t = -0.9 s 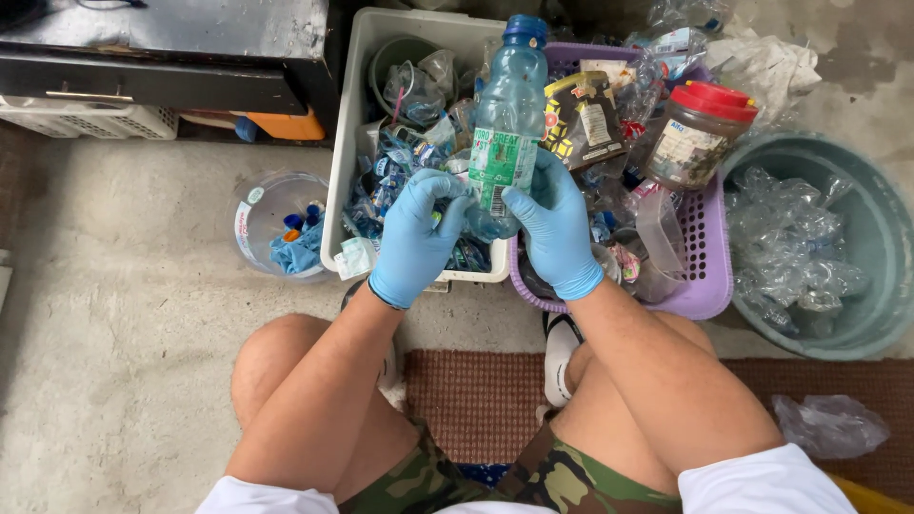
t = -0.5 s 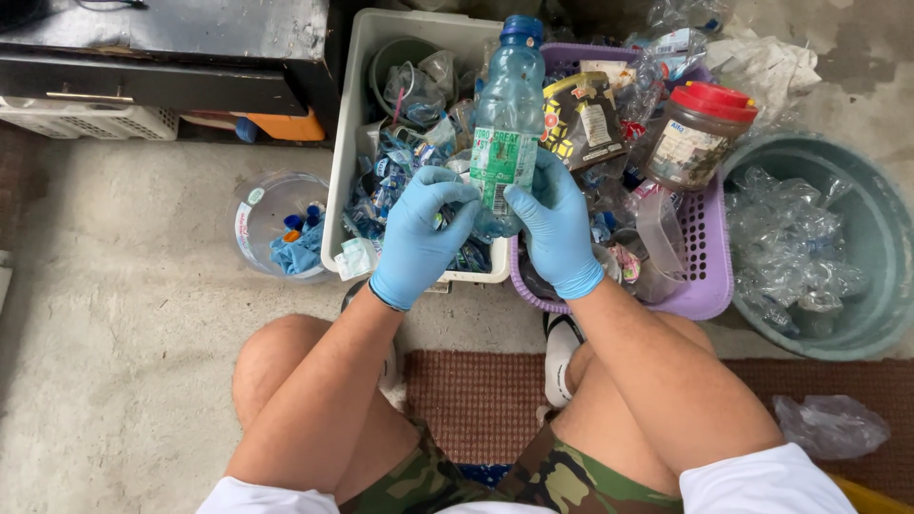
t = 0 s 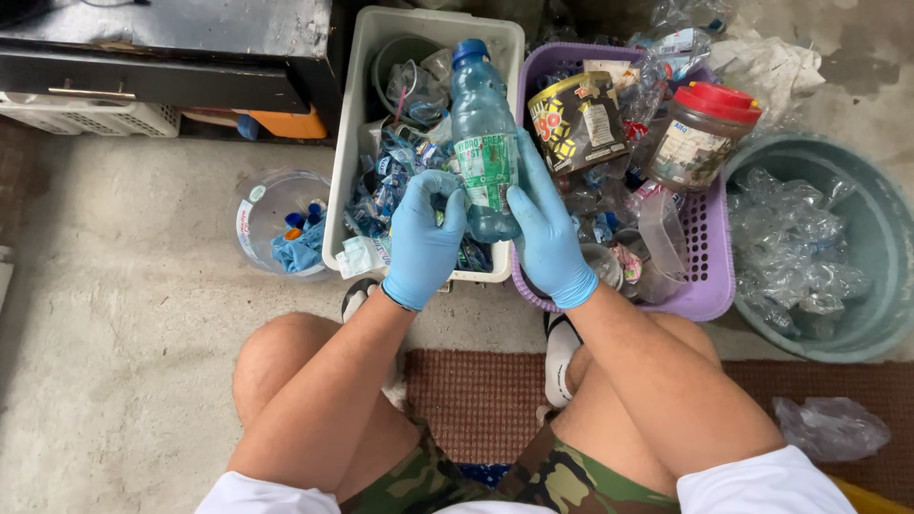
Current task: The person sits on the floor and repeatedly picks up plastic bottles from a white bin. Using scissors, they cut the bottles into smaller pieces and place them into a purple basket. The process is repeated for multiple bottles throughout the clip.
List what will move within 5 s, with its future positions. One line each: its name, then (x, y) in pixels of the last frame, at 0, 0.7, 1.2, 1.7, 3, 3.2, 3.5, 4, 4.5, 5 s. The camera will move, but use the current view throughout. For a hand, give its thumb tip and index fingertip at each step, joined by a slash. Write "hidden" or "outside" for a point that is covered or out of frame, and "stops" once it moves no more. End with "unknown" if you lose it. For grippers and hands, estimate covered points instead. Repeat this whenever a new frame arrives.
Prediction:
blue plastic bottle with blue cap: (484, 141) (484, 136) (483, 134) (478, 146) (479, 148) (480, 145) (490, 138) (489, 140) (503, 128) (494, 135)
green and white bottle label: (486, 166) (488, 173) (475, 168) (453, 175) (460, 188) (461, 189) (480, 173) (470, 188) (485, 173) (481, 179)
left hand: (455, 187)/(451, 190) (457, 193)/(467, 182) (435, 168)/(434, 175) (416, 158)/(415, 171) (452, 178)/(450, 189) (446, 182)/(443, 182) (481, 196)/(461, 193) (467, 186)/(457, 191) (502, 207)/(465, 176) (471, 192)/(470, 193)
right hand: (510, 184)/(519, 134) (505, 209)/(499, 146) (517, 200)/(516, 134) (485, 213)/(509, 143) (503, 210)/(486, 162) (500, 202)/(487, 154) (496, 189)/(497, 154) (513, 182)/(492, 169) (520, 173)/(503, 155) (526, 180)/(510, 175)

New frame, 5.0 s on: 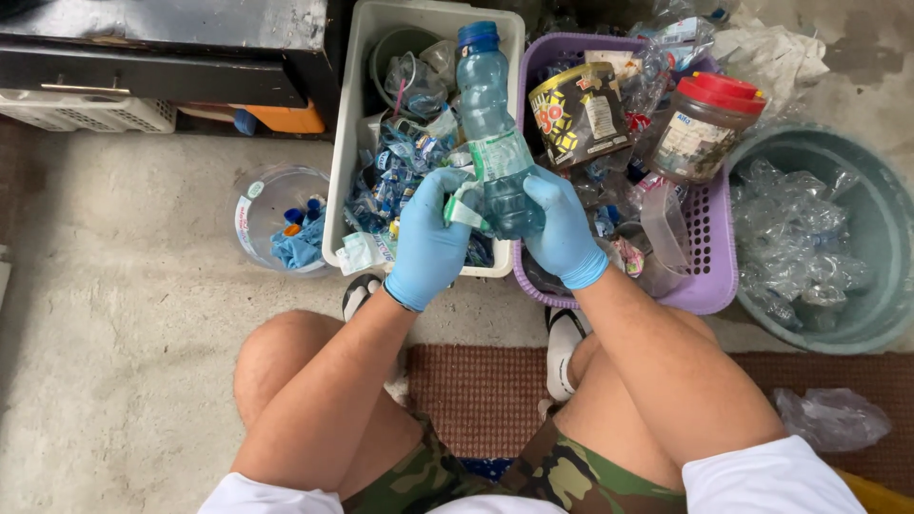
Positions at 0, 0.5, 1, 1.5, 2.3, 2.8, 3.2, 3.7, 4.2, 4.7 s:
blue plastic bottle with blue cap: (494, 130) (483, 133) (476, 146) (477, 128) (459, 136) (481, 146) (483, 143) (488, 139) (485, 137) (480, 145)
green and white bottle label: (481, 176) (470, 175) (437, 173) (419, 161) (415, 164) (433, 175) (445, 186) (442, 185) (444, 189) (447, 201)
left hand: (471, 189)/(470, 190) (487, 197)/(458, 182) (442, 181)/(428, 184) (424, 160)/(386, 150) (435, 171)/(428, 150) (451, 171)/(439, 163) (475, 186)/(457, 170) (450, 168)/(450, 173) (457, 174)/(448, 172) (450, 189)/(450, 183)
right hand: (526, 175)/(510, 171) (513, 172)/(492, 165) (518, 172)/(518, 131) (510, 190)/(503, 145) (510, 183)/(503, 137) (486, 194)/(507, 132) (480, 203)/(513, 131) (466, 208)/(505, 135) (466, 201)/(498, 136) (466, 213)/(481, 153)

